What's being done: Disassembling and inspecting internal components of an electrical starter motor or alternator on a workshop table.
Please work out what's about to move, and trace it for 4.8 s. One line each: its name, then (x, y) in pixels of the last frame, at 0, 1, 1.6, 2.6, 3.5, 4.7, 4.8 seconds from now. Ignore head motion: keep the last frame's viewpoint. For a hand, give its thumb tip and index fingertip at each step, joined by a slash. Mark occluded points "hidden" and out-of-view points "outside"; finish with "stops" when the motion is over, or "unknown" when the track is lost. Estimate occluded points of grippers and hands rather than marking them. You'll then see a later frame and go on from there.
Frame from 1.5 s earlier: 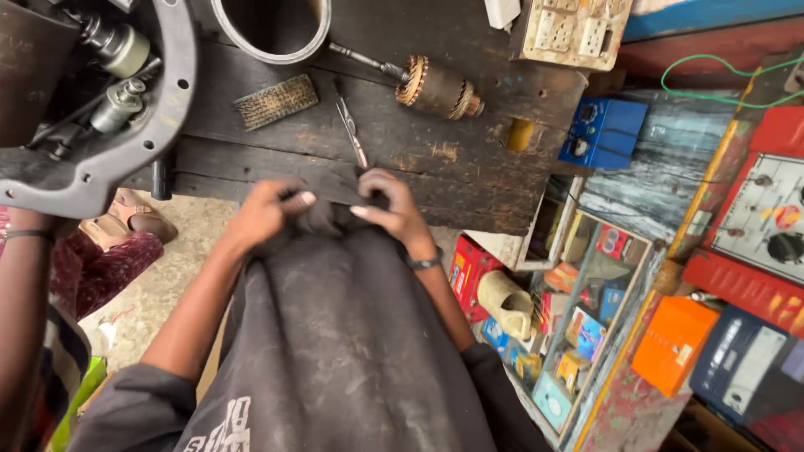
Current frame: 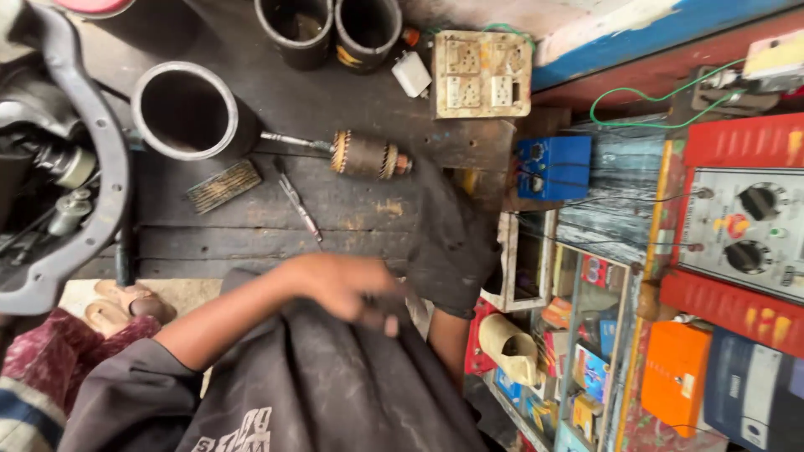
dark cloth rag: (450, 239) (429, 171) (414, 163) (440, 271) (457, 153) stops
copper-wound armature with shaft: (364, 156) (370, 154) (378, 151) (354, 135) stops
wooden tool drawer: hidden hidden hidden hidden (132, 378) (118, 445) (121, 441)
left hand: (389, 328)/(421, 304) (357, 179)/(374, 128) (364, 166)/(381, 123) (301, 251)/(286, 216) (229, 431)/(226, 428) (185, 442)/(185, 432) (188, 440)/(187, 430)
right hand: (437, 255)/(439, 247) (410, 153)/(399, 146) (397, 154)/(415, 140) (445, 272)/(443, 268) (259, 288)/(265, 280) (244, 360)/(250, 349) (247, 337)/(248, 329)

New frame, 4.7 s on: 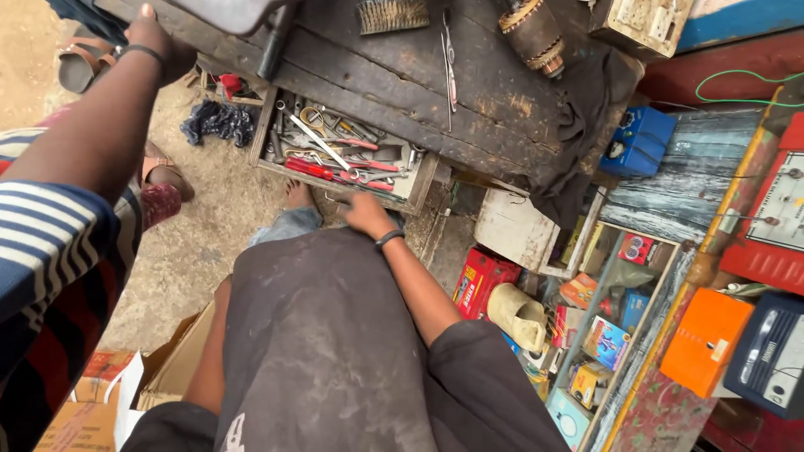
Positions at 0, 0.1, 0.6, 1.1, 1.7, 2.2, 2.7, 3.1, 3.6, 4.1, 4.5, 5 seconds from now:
copper-wound armature with shaft: (531, 34) (531, 34) (531, 34) (531, 34) (531, 34) (531, 34) (546, 16) (540, 32) (540, 27) (531, 45) (536, 41) outside
wooden tool drawer: (342, 153) (367, 139) (367, 139) (367, 139) (367, 139) hidden hidden hidden hidden hidden hidden hidden
small dark piece of sandpaper: hidden hidden hidden (450, 158) (486, 79) (557, 56) (613, 33) (587, 38) (586, 31) hidden hidden hidden
left hand: (263, 262)/(257, 257) (262, 263)/(257, 258) (262, 248)/(254, 243) (279, 208)/(273, 208) (491, 65)/(472, 67) (566, 51)/(556, 52) outside/(543, 3) outside/(551, 4) outside outside outside outside
right hand: (342, 210)/(347, 205) (361, 185)/(360, 180) (426, 188)/(439, 182) (444, 165)/(449, 167) (486, 90)/(501, 55) (545, 63)/(555, 34) (601, 35)/(627, 14) (569, 45)/(592, 21) (574, 38)/(592, 17) (550, 55)/(558, 49) (545, 54)/(553, 58) (605, 3)/(610, 4)

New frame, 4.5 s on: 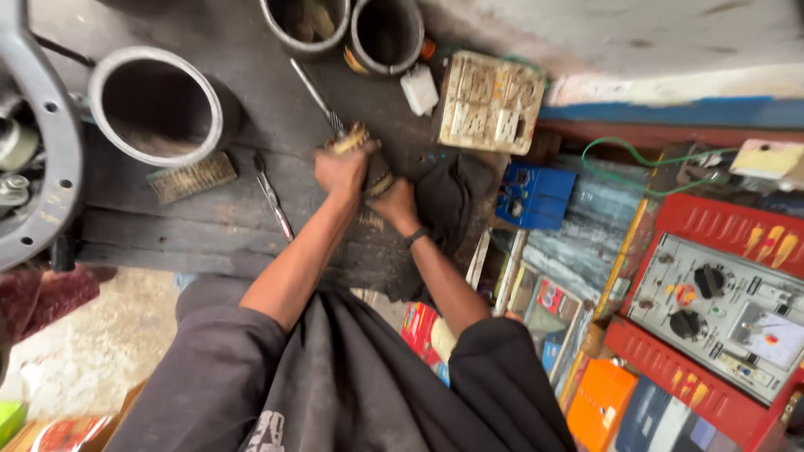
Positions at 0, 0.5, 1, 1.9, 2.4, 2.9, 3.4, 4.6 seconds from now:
copper-wound armature with shaft: (364, 161) (331, 248) outside (251, 451) outside outside outside outside
left hand: (372, 143)/(330, 153) (371, 290)/(292, 233) outside outside outside outside outside outside
right hand: (363, 195)/(378, 189) (340, 247)/(355, 234) outside/(237, 406) (192, 346)/(232, 280) (67, 368)/(169, 348) (261, 379)/(320, 342) outside/(180, 422) outside

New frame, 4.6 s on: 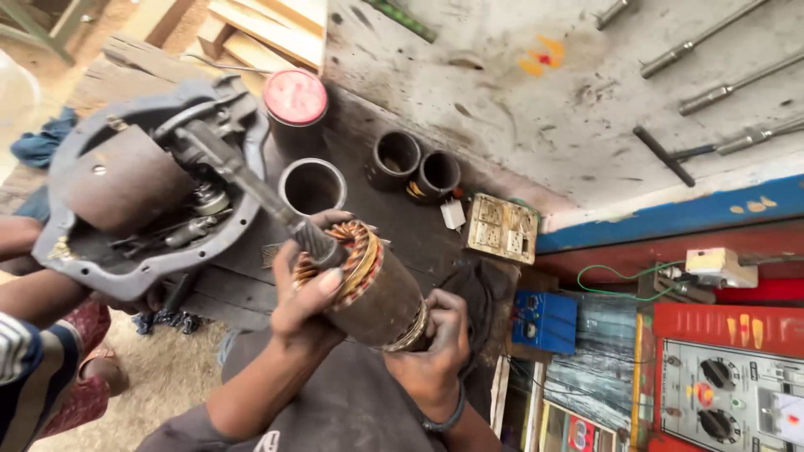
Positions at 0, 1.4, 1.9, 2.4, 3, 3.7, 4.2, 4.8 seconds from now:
copper-wound armature with shaft: (367, 289) (366, 339) (402, 392) (404, 330) (365, 305) (359, 256) (372, 286) (384, 242)
left hand: (335, 288)/(345, 218) (375, 397)/(368, 287) (387, 445)/(434, 329) (450, 406)/(388, 307) (371, 373)/(380, 258) (408, 320)/(355, 204) (401, 354)/(325, 204) (408, 288)/(370, 126)
right hand: (373, 332)/(424, 305) (357, 360)/(370, 328) unknown

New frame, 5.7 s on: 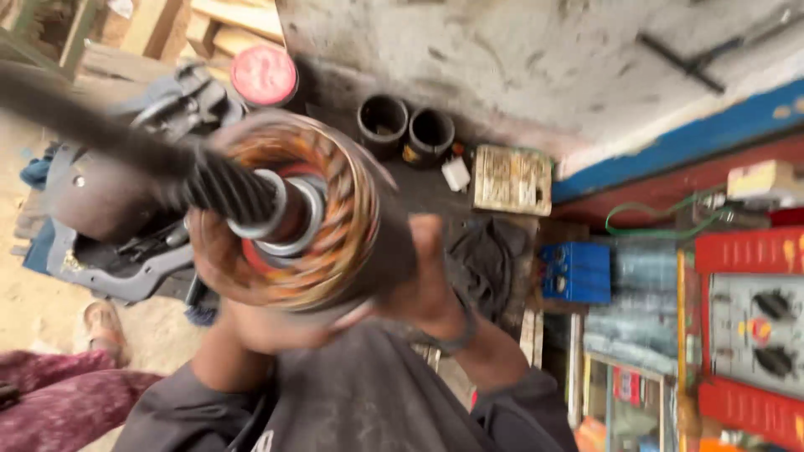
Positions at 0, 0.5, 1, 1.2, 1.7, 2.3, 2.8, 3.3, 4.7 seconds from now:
copper-wound armature with shaft: (308, 220) (318, 190) (283, 168) (334, 166) (331, 168) (277, 215) (304, 239) (334, 121) (411, 270)
left hand: (393, 263)/(254, 143) (399, 228)/(281, 125) (346, 196)/(159, 117) (301, 212)/(237, 134) (261, 160)/(268, 133) (365, 263)/(325, 135) (348, 274)/(305, 169) (317, 131)/(335, 84) (400, 249)/(431, 256)
right hand: (358, 339)/(328, 247) (345, 308)/(310, 218) (335, 298)/(305, 233) (340, 292)/(311, 235) (351, 295)/(329, 257) (328, 312)/(311, 240) (311, 275)/(318, 213) (357, 205)/(354, 187) (423, 299)/(434, 281)

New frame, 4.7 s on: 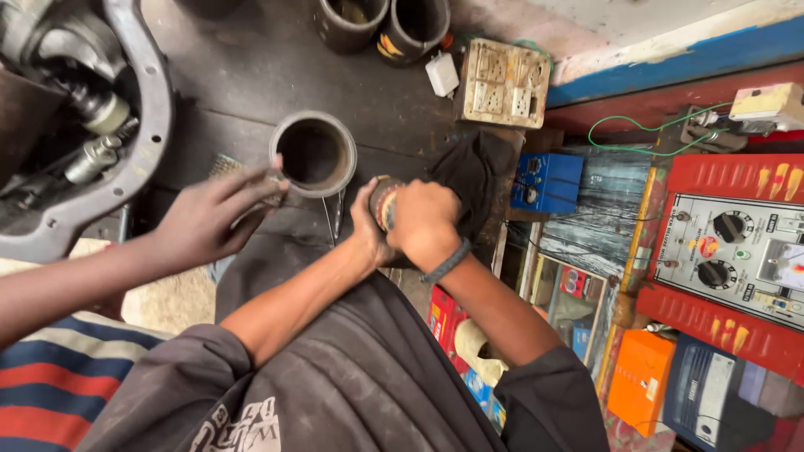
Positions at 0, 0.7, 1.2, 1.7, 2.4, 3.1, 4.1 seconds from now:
copper-wound armature with shaft: (387, 207) (387, 219) (388, 215) (391, 208) (379, 200) (404, 186) (380, 217)
small dark piece of sandpaper: hidden hidden (391, 220) (399, 213) (401, 202) (419, 186) (414, 196)
left hand: (374, 181)/(410, 190) (402, 230)/(387, 185) (397, 235)/(381, 179) (402, 230)/(389, 176) (371, 243)/(337, 189) (413, 213)/(393, 150) (413, 239)/(381, 155)
right hand: (402, 242)/(414, 221) (404, 242)/(407, 215) (408, 232)/(382, 203) (399, 235)/(391, 194) (410, 220)/(399, 185) (416, 197)/(418, 165) (414, 210)/(416, 171)

